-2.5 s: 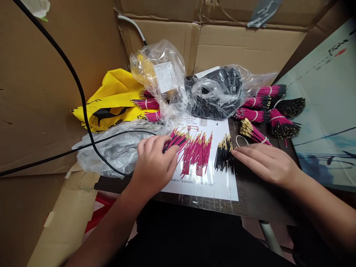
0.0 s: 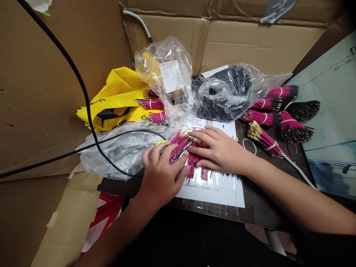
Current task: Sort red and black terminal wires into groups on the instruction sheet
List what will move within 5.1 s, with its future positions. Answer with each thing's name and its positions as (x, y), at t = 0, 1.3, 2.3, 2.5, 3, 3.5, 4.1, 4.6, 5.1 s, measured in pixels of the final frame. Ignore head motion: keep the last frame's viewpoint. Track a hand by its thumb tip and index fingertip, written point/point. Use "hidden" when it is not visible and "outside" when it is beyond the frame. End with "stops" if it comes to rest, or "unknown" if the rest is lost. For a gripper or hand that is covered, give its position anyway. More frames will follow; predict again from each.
left hand: (186, 166)/(188, 157) (182, 161)/(180, 158) (182, 162)/(183, 158) (183, 163)/(183, 158) (177, 158)/(180, 153) (174, 159)/(179, 153) (171, 159)/(178, 152) (173, 162)/(179, 156) (177, 163)/(179, 156)
right hand: (197, 166)/(190, 150) (195, 164)/(192, 149) (199, 161)/(193, 151) (199, 160)/(192, 150) (195, 159)/(190, 147) (187, 146)/(189, 145) (181, 149)/(182, 147) (184, 149)/(183, 147) (192, 151)/(193, 150)

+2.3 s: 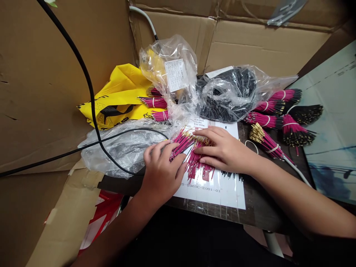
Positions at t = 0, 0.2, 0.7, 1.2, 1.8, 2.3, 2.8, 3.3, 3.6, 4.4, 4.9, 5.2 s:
left hand: (184, 162)/(185, 158) (185, 162)/(185, 157) (180, 157)/(182, 152) (177, 158)/(181, 152) (173, 159)/(180, 152) (175, 161)/(181, 155) (179, 162)/(182, 156) (181, 161)/(180, 156) (181, 160)/(180, 156) (178, 156)/(179, 160) (176, 154)/(177, 155) (173, 157)/(176, 158)
right hand: (201, 161)/(195, 151) (202, 160)/(194, 150) (197, 159)/(192, 147) (189, 146)/(192, 145) (184, 149)/(184, 147) (186, 148)/(185, 147) (195, 151)/(195, 150) (189, 148)/(192, 148) (190, 148)/(193, 148) (200, 150)/(200, 149) (204, 153)/(201, 152) (219, 158)/(212, 156)

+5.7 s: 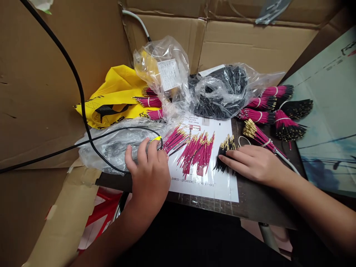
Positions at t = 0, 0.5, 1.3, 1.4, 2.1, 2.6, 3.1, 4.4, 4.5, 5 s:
bunch of black terminal wires: (226, 156) (225, 164) (226, 158) (227, 158) (230, 150) (228, 156) (227, 153) stops
left hand: (165, 156)/(165, 158) (168, 160)/(167, 161) (160, 162)/(161, 162) (160, 161)/(161, 161) (196, 171)/(192, 168) (169, 157)/(168, 159) (173, 153)/(173, 153) (171, 151)/(173, 157) (171, 150)/(172, 155) (173, 153)/(172, 153)
right hand: (232, 159)/(222, 156) (206, 144)/(206, 146) (238, 149)/(228, 144) (234, 154)/(227, 149) (209, 165)/(212, 173) (230, 150)/(243, 161) (248, 141)/(251, 153) (239, 142)/(244, 154) (240, 141)/(245, 154) (213, 155)/(210, 154)

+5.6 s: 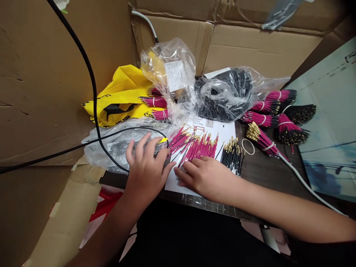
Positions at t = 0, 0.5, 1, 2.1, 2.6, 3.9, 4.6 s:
left hand: (173, 159)/(169, 155) (175, 159)/(181, 153) (174, 159)/(180, 154) (174, 170)/(176, 162) (175, 170)/(175, 164) (168, 159)/(171, 160) (165, 161)/(165, 166)
right hand: (180, 183)/(182, 172) (186, 175)/(190, 164) (188, 160)/(192, 154) (182, 173)/(185, 162) (181, 180)/(183, 166) (193, 142)/(193, 143) (234, 149)/(225, 149)

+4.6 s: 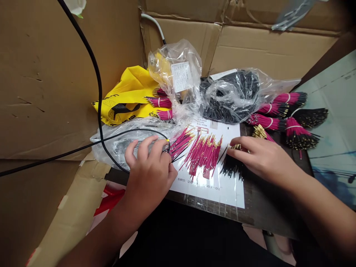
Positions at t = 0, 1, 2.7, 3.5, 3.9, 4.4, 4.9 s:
bunch of mixed red and black wires: (180, 144) (178, 143) (178, 143) (179, 141) (176, 144) (171, 148) (179, 151)
bunch of red terminal wires: (204, 154) (211, 150) (205, 155) (206, 152) (203, 154) stops
left hand: (168, 161)/(168, 165) (232, 157)/(226, 156) unknown
right hand: (237, 152)/(228, 151) (263, 160)/(260, 163) (201, 149)/(198, 149) (198, 145)/(191, 139) (183, 151)/(181, 135) (177, 151)/(174, 143) (189, 151)/(181, 144)

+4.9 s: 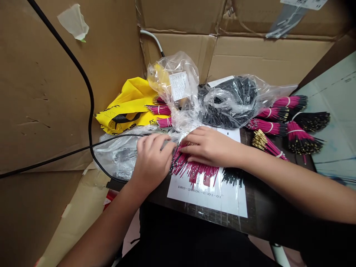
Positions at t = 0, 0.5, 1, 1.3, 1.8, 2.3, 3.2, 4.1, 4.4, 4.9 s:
bunch of mixed red and black wires: (179, 158) (181, 156) (181, 157) (180, 156) (181, 156) (184, 155) (184, 155) (184, 155) (184, 155) (188, 155)
bunch of red terminal wires: (201, 165) (201, 165) (201, 165) (201, 165) (201, 165) (201, 165) (201, 165) (201, 165) (201, 165) (208, 163)
left hand: (171, 149)/(175, 145) (171, 151)/(174, 148) (175, 151)/(170, 148) (174, 152)/(171, 152) (174, 153)/(171, 155) (173, 154)/(173, 152) (169, 155)/(166, 157) (183, 169)/(178, 167) (184, 172)/(184, 169) (187, 175)/(183, 175)
right hand: (188, 159)/(180, 152) (197, 156)/(193, 153) (190, 157)/(195, 158) (192, 155)/(195, 156) (193, 141)/(195, 142) (195, 141)/(196, 142) (236, 146)/(226, 143) (234, 143)/(222, 144) (248, 151)/(228, 151) (217, 153)/(211, 150)

